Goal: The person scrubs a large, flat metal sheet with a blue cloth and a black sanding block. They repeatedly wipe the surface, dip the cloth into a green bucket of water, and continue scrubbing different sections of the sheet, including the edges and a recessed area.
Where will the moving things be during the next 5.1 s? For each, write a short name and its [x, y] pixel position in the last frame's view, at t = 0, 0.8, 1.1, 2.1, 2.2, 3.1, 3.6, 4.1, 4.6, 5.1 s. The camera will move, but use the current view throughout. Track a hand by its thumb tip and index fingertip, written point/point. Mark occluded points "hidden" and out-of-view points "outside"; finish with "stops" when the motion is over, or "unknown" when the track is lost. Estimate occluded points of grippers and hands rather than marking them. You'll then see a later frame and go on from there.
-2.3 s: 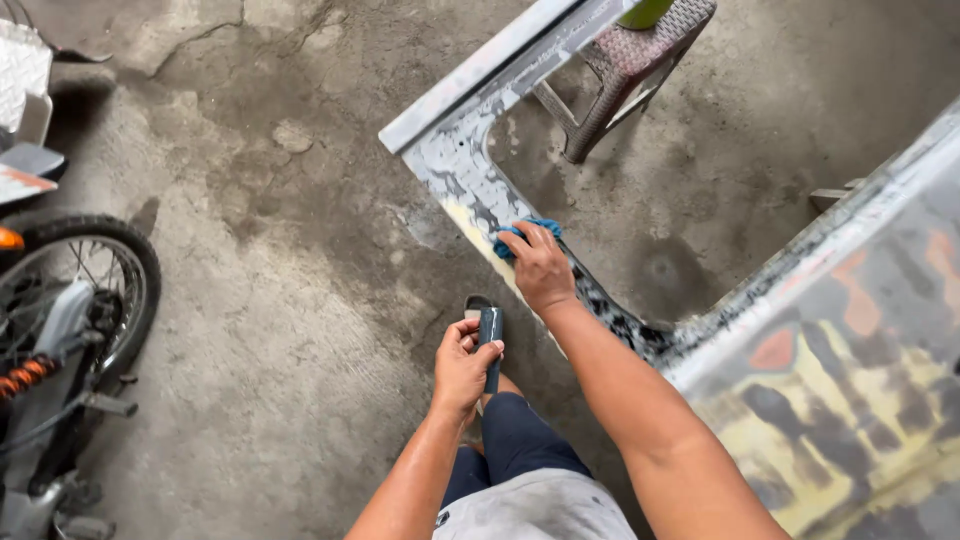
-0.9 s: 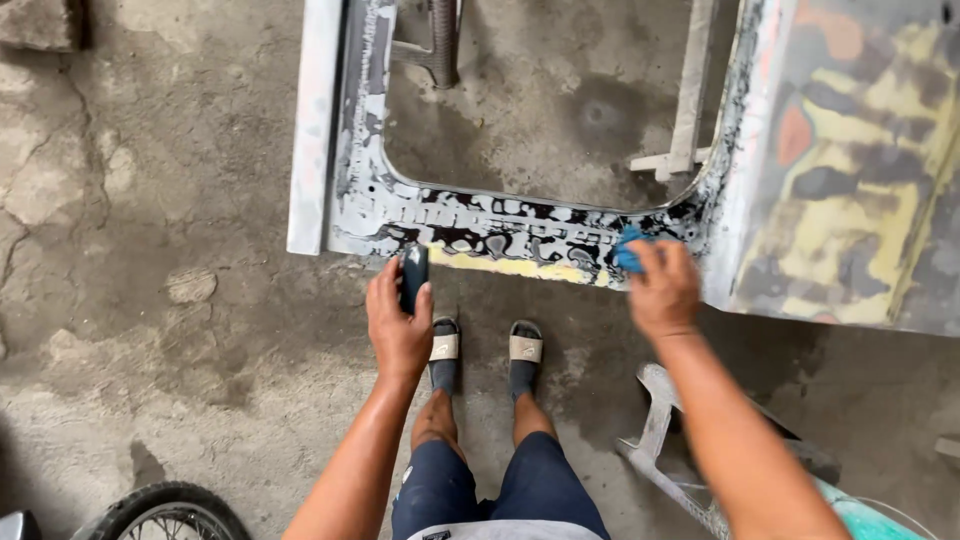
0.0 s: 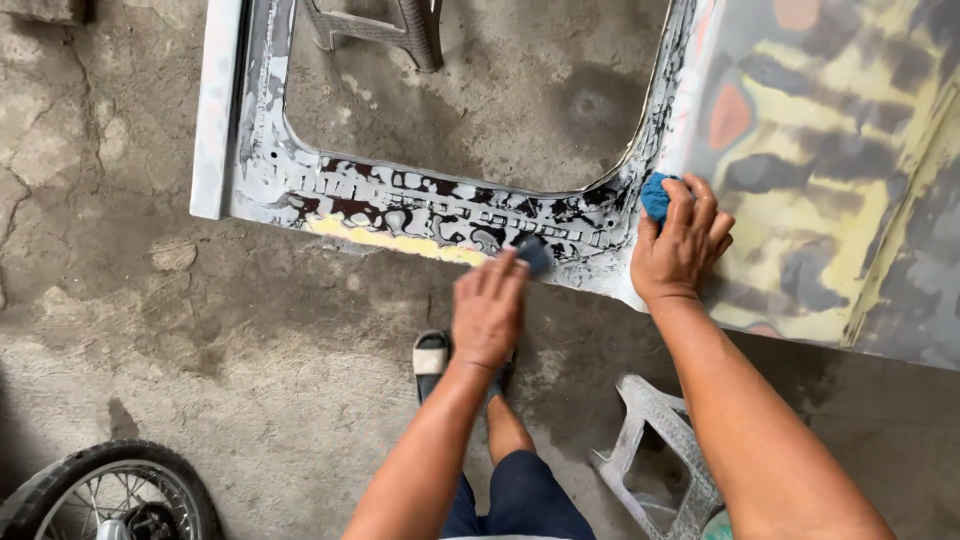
blue cloth: [657, 197] [658, 194] [654, 200] [588, 215] [587, 215] [614, 209] [561, 252] [567, 246] [613, 218] [681, 205]
black sanding block: [533, 258] [420, 235] [512, 267] [445, 229] [450, 230] [522, 236] [445, 213] [422, 217] [484, 230] [526, 224]
left hand: [495, 281]/[504, 256] [412, 269]/[413, 242] [470, 290]/[485, 263] [430, 255]/[431, 231] [437, 262]/[439, 232] [491, 264]/[509, 239] [437, 245]/[433, 218] [421, 248]/[413, 223] [473, 257]/[472, 233] [513, 253]/[512, 227]
right hand: [644, 216]/[666, 182] [644, 209]/[664, 181] [639, 214]/[655, 184] [586, 243]/[588, 200] [584, 242]/[588, 198] [610, 234]/[616, 189] [553, 251]/[576, 248] [588, 240]/[585, 244] [641, 223]/[636, 216] [663, 224]/[698, 186]

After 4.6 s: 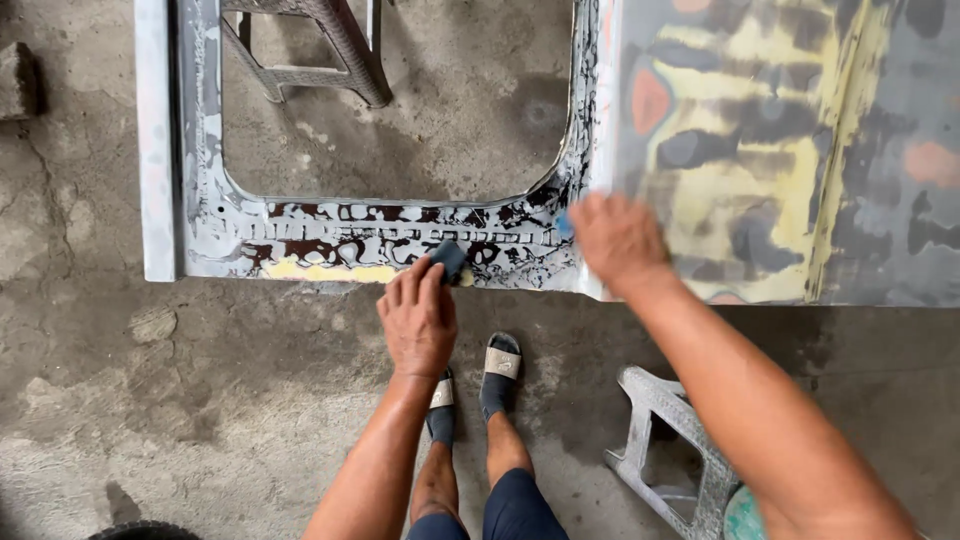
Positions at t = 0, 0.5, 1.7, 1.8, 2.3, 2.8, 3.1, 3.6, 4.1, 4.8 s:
blue cloth: [567, 225] [623, 201] [604, 214] [603, 213] [601, 209] [602, 209] [600, 212] [593, 211] [590, 215] [438, 257]
black sanding block: [447, 261] [486, 247] [525, 278] [496, 271] [408, 266] [388, 278] [457, 281] [401, 286] [366, 288] [328, 295]
left hand: [442, 288]/[436, 266] [480, 276]/[473, 253] [493, 304]/[500, 283] [483, 300]/[485, 277] [430, 291]/[426, 273] [400, 305]/[385, 289] [442, 307]/[446, 289] [398, 313]/[401, 297] [366, 314]/[363, 299] [339, 320]/[333, 304]
right hand: [594, 225]/[588, 219] [611, 222]/[632, 182] [594, 235]/[609, 195] [593, 237]/[608, 195] [592, 232]/[607, 193] [590, 231]/[606, 191] [587, 234]/[602, 193] [589, 233]/[596, 193] [593, 236]/[592, 199] [440, 272]/[435, 237]

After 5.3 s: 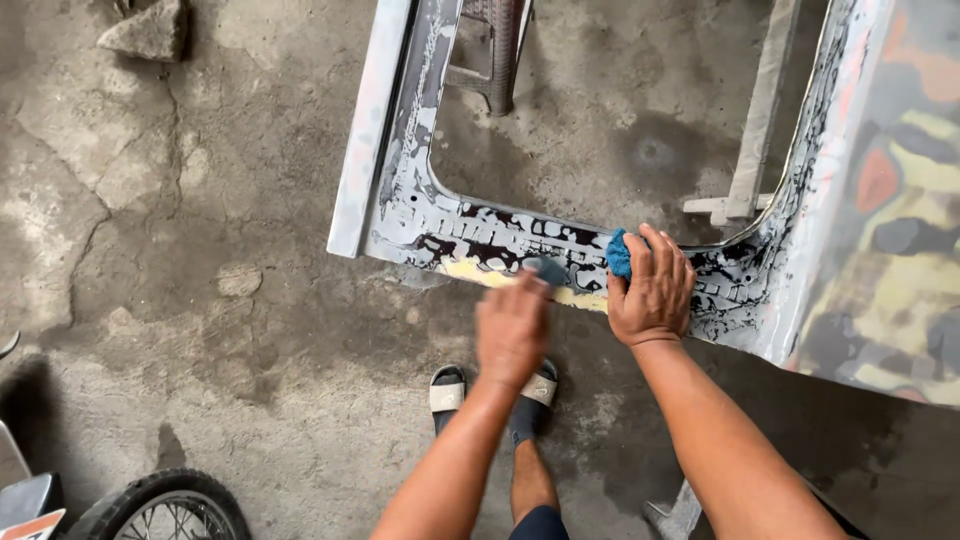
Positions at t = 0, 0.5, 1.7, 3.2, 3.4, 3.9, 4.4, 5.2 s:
blue cloth: [619, 253] [617, 260] [624, 255] [623, 259] [624, 257] [458, 211] [671, 265] [679, 268]
black sanding block: [546, 273] [538, 275] [456, 248] [465, 253] [565, 295] [449, 248] [501, 253] [532, 262]
left hand: [531, 306]/[541, 284] [531, 303]/[529, 284] [456, 272]/[448, 254] [469, 275]/[458, 255] [534, 314]/[545, 291] [454, 270]/[443, 249] [504, 283]/[496, 260] [529, 286]/[526, 266]
right hand: [613, 271]/[629, 234] [611, 275]/[626, 239] [616, 272]/[633, 238] [612, 274]/[628, 240] [610, 273]/[629, 236] [471, 216]/[472, 204] [658, 269]/[679, 248] [662, 276]/[690, 246]

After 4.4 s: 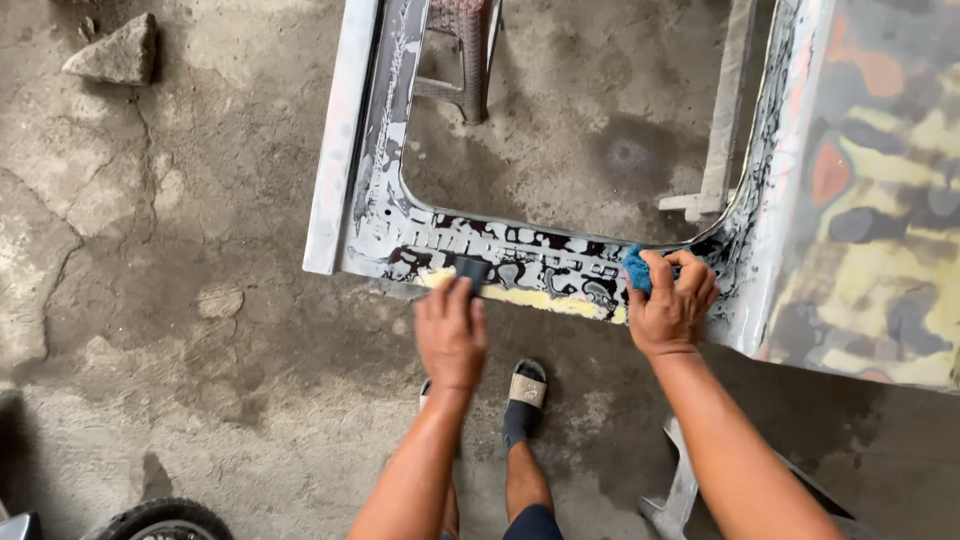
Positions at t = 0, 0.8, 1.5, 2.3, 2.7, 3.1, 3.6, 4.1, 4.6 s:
black sanding block: [470, 273] [502, 279] [583, 304] [427, 290] [507, 285] [559, 306] [597, 316] [601, 308] [571, 292]
left hand: [477, 302]/[465, 280] [501, 304]/[496, 284] [563, 337]/[574, 314] [451, 305]/[440, 289] [491, 314]/[493, 290] [527, 331]/[540, 309] [571, 344]/[588, 318] [565, 333]/[578, 310] [545, 317]/[563, 301]

